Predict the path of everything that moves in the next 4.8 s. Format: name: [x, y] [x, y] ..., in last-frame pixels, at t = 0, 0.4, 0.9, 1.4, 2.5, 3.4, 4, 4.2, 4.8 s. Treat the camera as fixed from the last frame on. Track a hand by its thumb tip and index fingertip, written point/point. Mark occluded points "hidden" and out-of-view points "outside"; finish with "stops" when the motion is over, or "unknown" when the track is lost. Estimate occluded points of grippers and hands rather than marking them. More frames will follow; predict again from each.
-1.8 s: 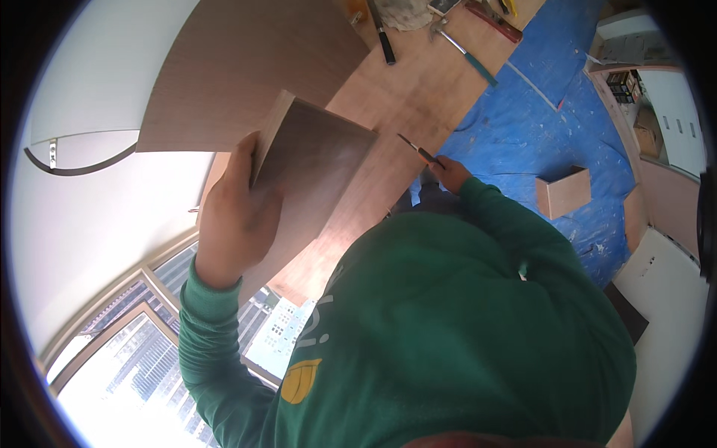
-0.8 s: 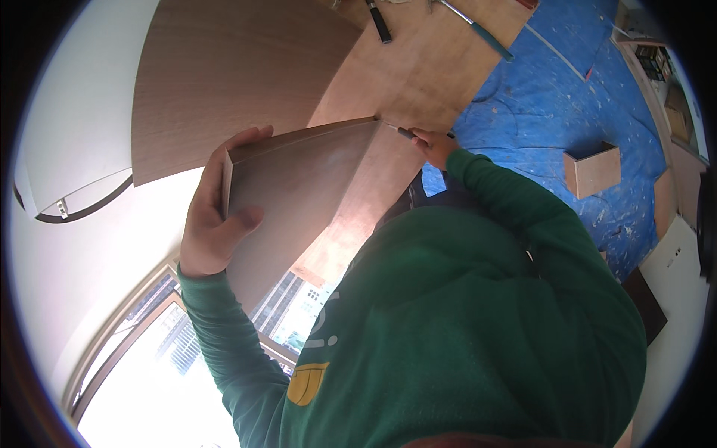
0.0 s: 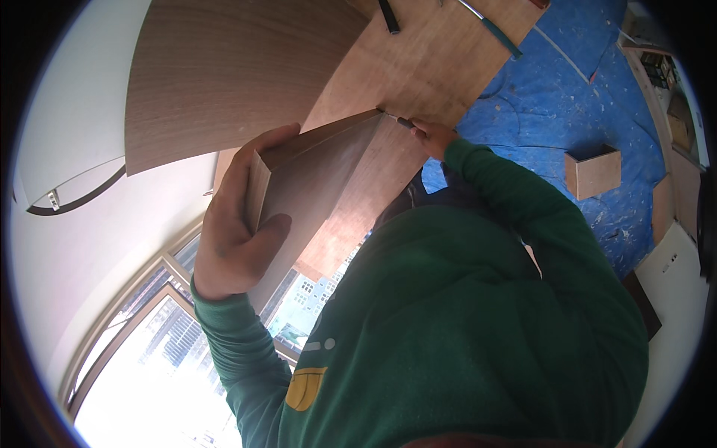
left hand: [272, 228]/[284, 132] [268, 232]/[285, 134] [270, 234]/[286, 137] [272, 235]/[291, 139] [273, 237]/[294, 143] [277, 219]/[276, 126] stops
right hand: [414, 130]/[411, 123] [417, 129]/[414, 123] [429, 136]/[425, 128] [415, 128]/[413, 121] [419, 130]/[417, 124] [429, 137]/[427, 132] [416, 131]/[414, 127] [429, 138]/[426, 131] [425, 138]/[423, 131]

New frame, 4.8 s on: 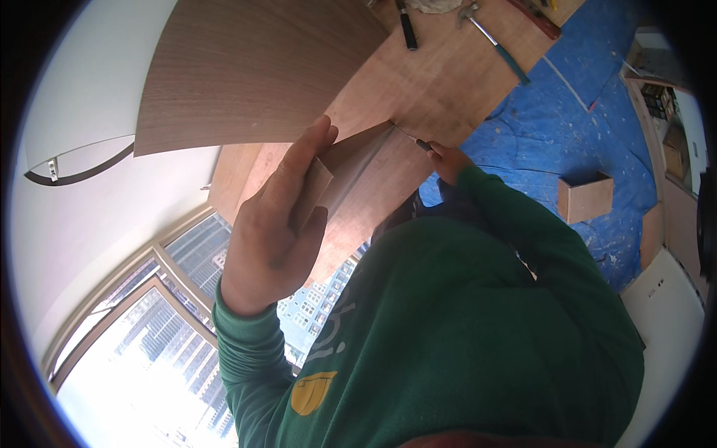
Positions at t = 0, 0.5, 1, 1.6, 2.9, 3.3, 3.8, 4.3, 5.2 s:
wood-grain cabinet door panel with white back: [330, 185] [334, 185] [337, 185] [334, 181] [341, 229] [311, 246] [332, 249] [355, 208] [357, 207]
black and orange utility knife: [425, 146] [417, 141] [428, 127] [459, 84] [459, 84] [459, 84] [459, 84] [459, 84] hidden
right hand: [430, 152]/[428, 146] [422, 148]/[420, 140] [433, 136]/[435, 122] [422, 105]/[417, 90] [508, 155]/[511, 156] [508, 144]/[509, 144] [486, 123]/[478, 108] [390, 141]/[373, 117] [383, 125]/[384, 112]

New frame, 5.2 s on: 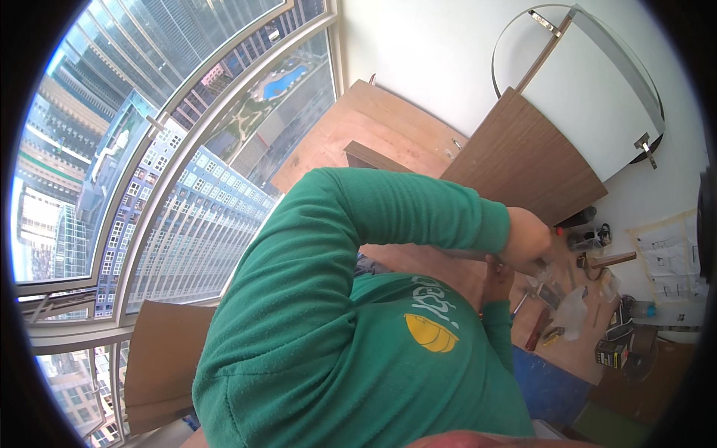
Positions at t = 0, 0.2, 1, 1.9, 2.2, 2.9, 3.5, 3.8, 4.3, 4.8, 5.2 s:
wood-grain cabinet door panel with white back: [439, 249] [439, 249] [442, 248] [444, 253] [443, 248] [445, 251] [430, 215] [431, 210] [432, 211] [525, 141] [567, 209]
left hand: [529, 270]/[532, 260] [528, 270]/[533, 261] [532, 269]/[531, 260] [532, 271]/[533, 265] [533, 268]/[533, 264] [528, 268]/[528, 265] [329, 93]/[338, 101] [356, 186]/[349, 154] [375, 203]/[370, 188] [435, 145]/[425, 122] [527, 72]/[507, 91]
right hand: [487, 258]/[489, 256] [488, 256]/[491, 252] [487, 256]/[489, 253] [487, 259]/[490, 254] [486, 255]/[489, 255] [483, 259]/[486, 256] [483, 254]/[492, 247] [471, 255]/[479, 248] [463, 255]/[475, 244] [543, 262]/[556, 251] [633, 307]/[649, 283]

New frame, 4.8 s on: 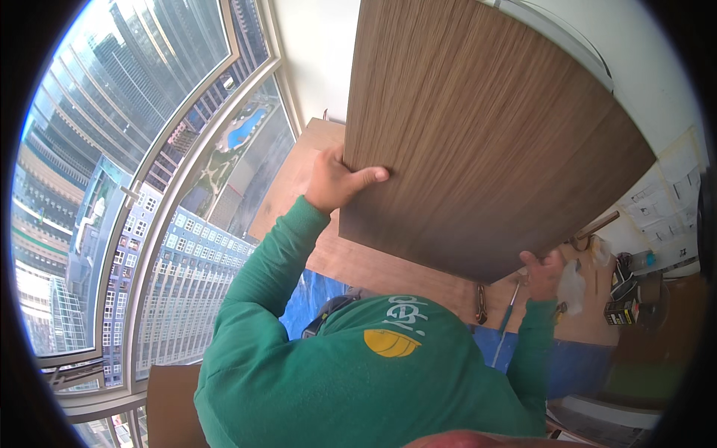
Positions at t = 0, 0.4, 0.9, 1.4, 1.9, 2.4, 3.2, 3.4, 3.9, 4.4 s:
wood-grain cabinet door panel with white back: [476, 146] [524, 201] [481, 281] [415, 292] [397, 267] [406, 242] [427, 241] [481, 259] [486, 287] [487, 265]
left hand: [388, 173]/[377, 152] [453, 87]/[442, 107] [417, 183]/[409, 191] [351, 237]/[345, 249] [339, 227]/[334, 238] [337, 213]/[338, 220] [484, 249]/[513, 216] [484, 273]/[526, 255] [468, 284]/[506, 282] [467, 296]/[509, 293]
right hand: [521, 253]/[533, 238] [619, 270]/[631, 241] [563, 306]/[559, 286] [496, 294]/[485, 292] [478, 273]/[467, 275] [502, 271]/[480, 262] [494, 255]/[478, 254] [492, 266]/[477, 256] [470, 293]/[471, 289] [467, 305]/[480, 301]

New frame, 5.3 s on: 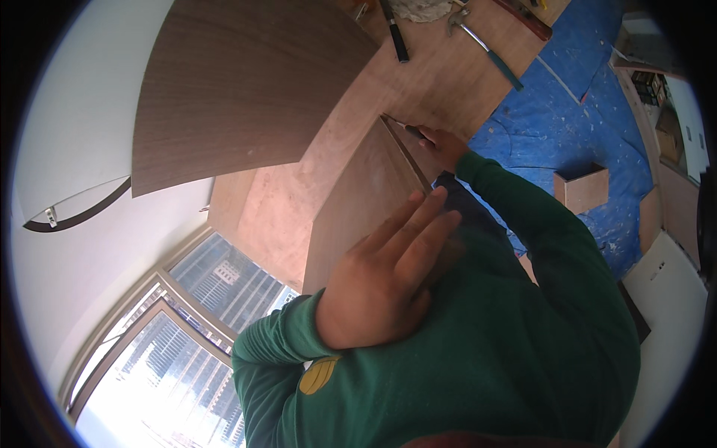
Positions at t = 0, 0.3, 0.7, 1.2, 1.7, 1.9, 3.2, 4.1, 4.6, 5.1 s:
wood-grain cabinet door panel with white back: [364, 207] [363, 210] [377, 214] [382, 214] [389, 208] [385, 210] [378, 205] [377, 200] [378, 200] [383, 203]
left hand: [432, 266]/[453, 214] [427, 276]/[456, 218] [444, 281]/[475, 223] [444, 280]/[479, 222] [441, 272]/[471, 221] [436, 273]/[467, 222] [434, 274]/[463, 219] [443, 272]/[467, 215] stops
right hand: [422, 142]/[417, 130] [418, 142]/[413, 132] [414, 139]/[408, 129] [410, 136]/[407, 128] [414, 139]/[409, 132] [420, 146]/[417, 139] [419, 146]/[416, 137] [408, 137]/[404, 126] [422, 143]/[418, 135] [408, 136]/[403, 128]

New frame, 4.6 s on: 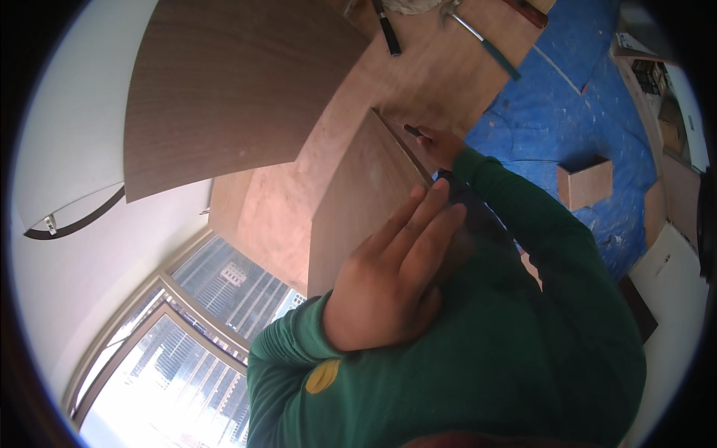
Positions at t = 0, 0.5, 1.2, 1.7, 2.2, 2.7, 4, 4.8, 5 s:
wood-grain cabinet door panel with white back: [364, 199] [370, 203] [367, 199] [374, 188] [307, 194] [299, 193] [298, 240] [305, 239] [300, 254]
black and orange utility knife: [414, 132] [401, 126] [418, 128] [425, 82] [430, 85] stops
left hand: [426, 275]/[458, 209] [432, 275]/[463, 212] [426, 278]/[458, 211] [400, 277]/[429, 202] [277, 236]/[292, 134] [275, 238]/[291, 136] [274, 224]/[300, 121] [276, 252]/[239, 236] [267, 271]/[239, 271]
right hand: [420, 140]/[416, 131] [405, 133]/[400, 125] [422, 135]/[421, 124] [421, 93]/[421, 73] [383, 120]/[370, 112] [385, 127]/[386, 126] [519, 141]/[524, 138] [297, 178]/[291, 119] [284, 174]/[282, 139]

